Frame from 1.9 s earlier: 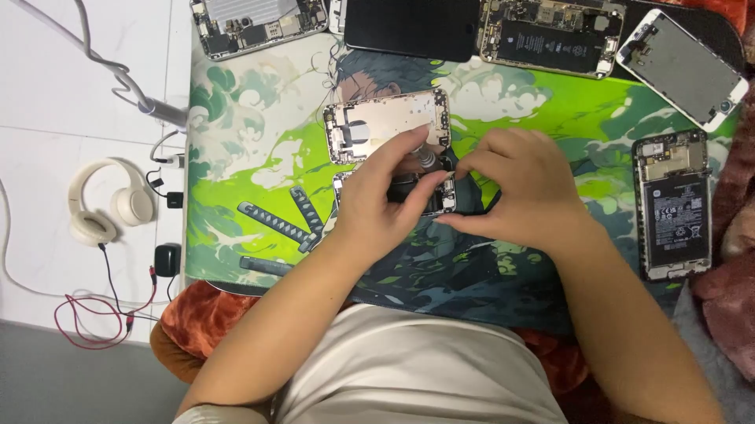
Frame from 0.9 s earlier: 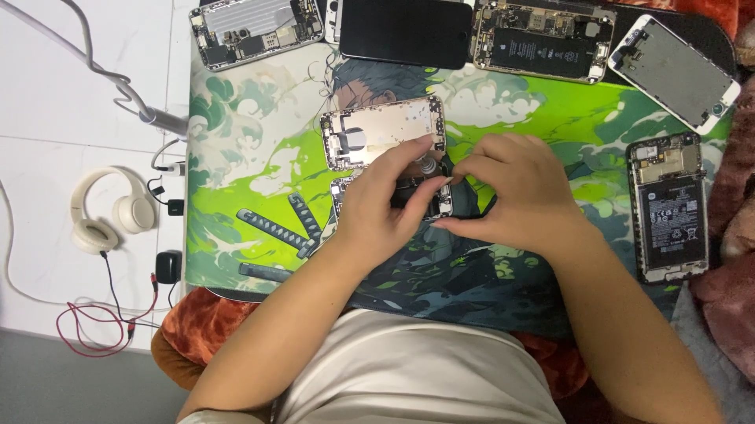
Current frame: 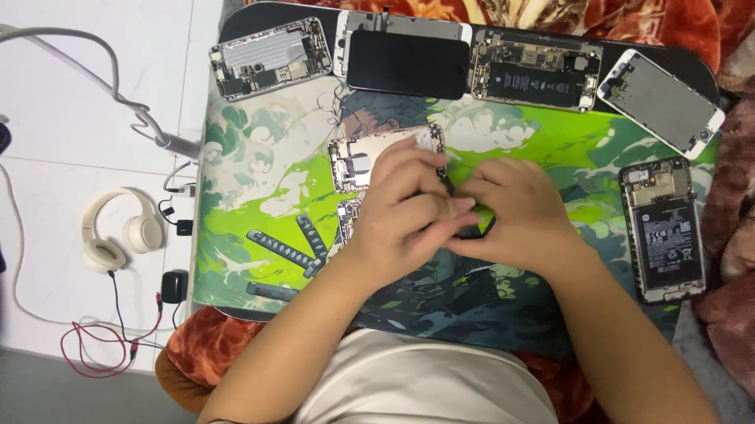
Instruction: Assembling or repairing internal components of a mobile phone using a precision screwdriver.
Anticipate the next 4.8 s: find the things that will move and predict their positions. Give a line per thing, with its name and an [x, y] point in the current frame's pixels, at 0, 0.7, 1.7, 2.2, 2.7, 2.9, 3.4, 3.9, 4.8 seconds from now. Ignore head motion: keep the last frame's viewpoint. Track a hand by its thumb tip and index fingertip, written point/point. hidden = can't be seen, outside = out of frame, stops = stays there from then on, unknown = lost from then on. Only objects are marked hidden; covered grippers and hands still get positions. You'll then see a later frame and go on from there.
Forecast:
grey precision screwdriver: hidden hidden [381, 146] [377, 148] [349, 148] [330, 143] [362, 149] [372, 151] [364, 144]
left hand: [472, 217]/[457, 218] [467, 214]/[457, 220] [392, 165]/[367, 122] [388, 166]/[357, 126] [374, 161]/[321, 124] [352, 156]/[291, 122] [376, 162]/[341, 124] [381, 160]/[357, 119] [378, 156]/[342, 117]
right hand: [452, 228]/[467, 212] [449, 230]/[464, 209] [443, 240]/[455, 213] [438, 205]/[442, 188] [401, 169]/[398, 164] [420, 150]/[410, 151] [438, 147]/[435, 142] [416, 173]/[410, 163] [431, 145]/[425, 145]

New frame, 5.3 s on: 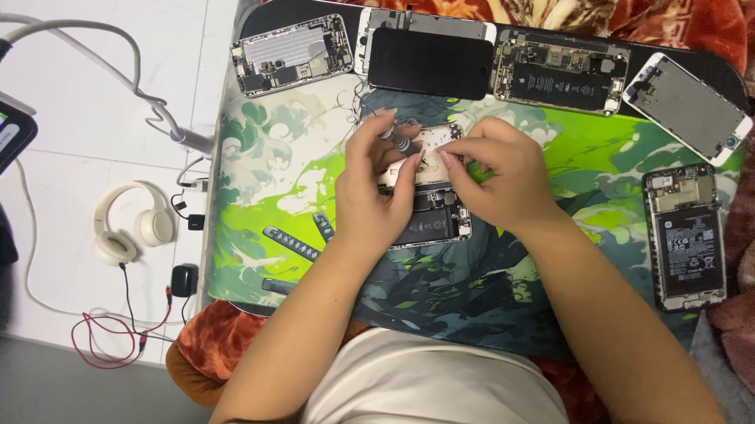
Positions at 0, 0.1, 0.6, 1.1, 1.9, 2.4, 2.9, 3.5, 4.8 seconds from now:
grey precision screwdriver: [401, 143] [399, 141] [392, 143] [397, 146] [405, 164] [447, 200] [449, 203] [450, 203] [458, 202]
left hand: [410, 155]/[386, 117] [407, 156]/[383, 117] [408, 157]/[372, 119] [415, 160]/[377, 121] [428, 184]/[386, 142] [451, 215]/[440, 178] [449, 217]/[442, 181] [451, 216]/[444, 180] [483, 245]/[492, 241]
right hand: [447, 152]/[441, 152] [445, 155]/[438, 153] [435, 163]/[436, 162] [434, 163]/[437, 163] [486, 192]/[474, 172] [471, 190]/[478, 183] [470, 189]/[478, 183] [470, 189]/[479, 184] [460, 192]/[478, 191]

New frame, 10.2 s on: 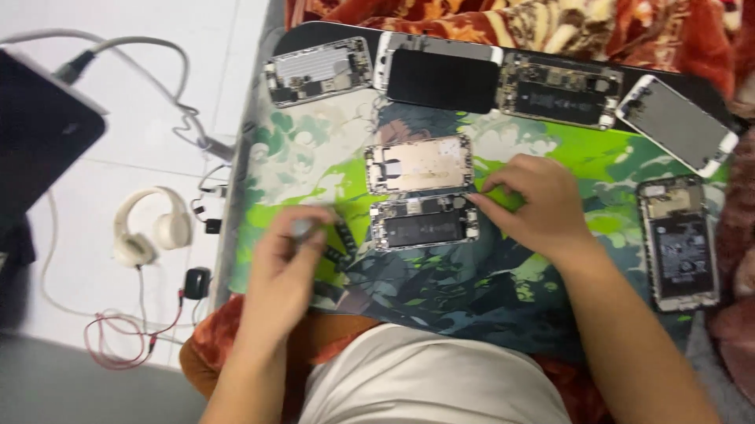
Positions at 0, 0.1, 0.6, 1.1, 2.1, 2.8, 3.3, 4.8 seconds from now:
grey precision screwdriver: [302, 230] [334, 210] [316, 187] [447, 162] [448, 169] hidden hidden [451, 214]
left hand: [312, 231]/[319, 213] [346, 218]/[364, 207] [325, 192]/[296, 170] [450, 173]/[459, 140] [455, 185]/[444, 140] [471, 206]/[490, 177] [466, 206]/[489, 178] [460, 226]/[458, 196]
right hand: [474, 192]/[483, 191] [474, 192]/[484, 190] [474, 193]/[483, 190] [474, 197]/[483, 191] [465, 194]/[470, 191] [470, 200]/[472, 197] [471, 203]/[479, 200] [456, 242]/[484, 214]

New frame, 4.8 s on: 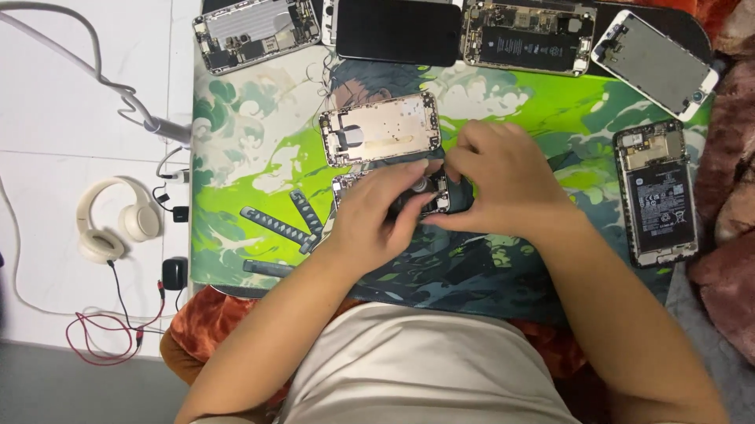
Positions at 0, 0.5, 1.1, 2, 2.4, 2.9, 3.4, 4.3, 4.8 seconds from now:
grey precision screwdriver: [419, 184] [424, 183] hidden hidden hidden [354, 110] [375, 113] [354, 115] [372, 119]
left hand: [430, 196]/[424, 163] [435, 195]/[432, 156] [455, 215]/[457, 186] [447, 207]/[461, 201] [458, 211]/[459, 178] [366, 125]/[330, 76] [381, 128]/[365, 83] [371, 128]/[336, 80] [386, 137]/[358, 92]
right hand: [431, 213]/[457, 181] [426, 215]/[459, 183] [424, 214]/[458, 177] [434, 209]/[459, 181] [435, 207]/[459, 180] [435, 219]/[458, 185] [434, 207]/[452, 180] [409, 138]/[408, 133] [418, 141]/[417, 140]

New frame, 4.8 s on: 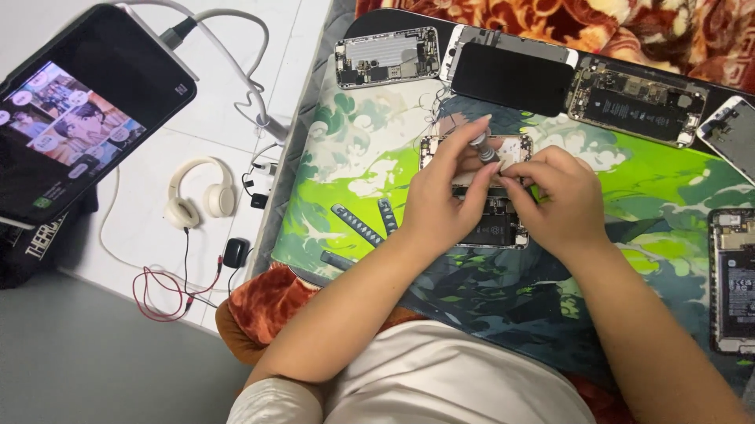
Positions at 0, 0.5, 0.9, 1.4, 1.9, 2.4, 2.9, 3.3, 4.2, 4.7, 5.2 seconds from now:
grey precision screwdriver: [484, 147] [471, 148] [472, 149] [448, 140] [501, 232] [513, 225] [517, 229] hidden hidden [448, 140] [481, 149]
left hand: [490, 166]/[480, 123] [481, 160]/[458, 116] [479, 162]/[453, 121] [452, 147]/[415, 109] [517, 247]/[515, 215] [523, 239]/[528, 209] [524, 242]/[533, 215] [554, 259]/[558, 254] [544, 261]/[561, 248] [454, 154]/[431, 114] [484, 161]/[473, 124]
right hand: [507, 176]/[507, 174] [501, 182]/[507, 165] [507, 178]/[508, 172] [522, 180]/[521, 168] [520, 200]/[537, 198] [519, 198]/[537, 199] [520, 201]/[537, 199] [519, 198]/[538, 200] [523, 201]/[536, 197] [527, 194]/[536, 199] [529, 189]/[534, 192]

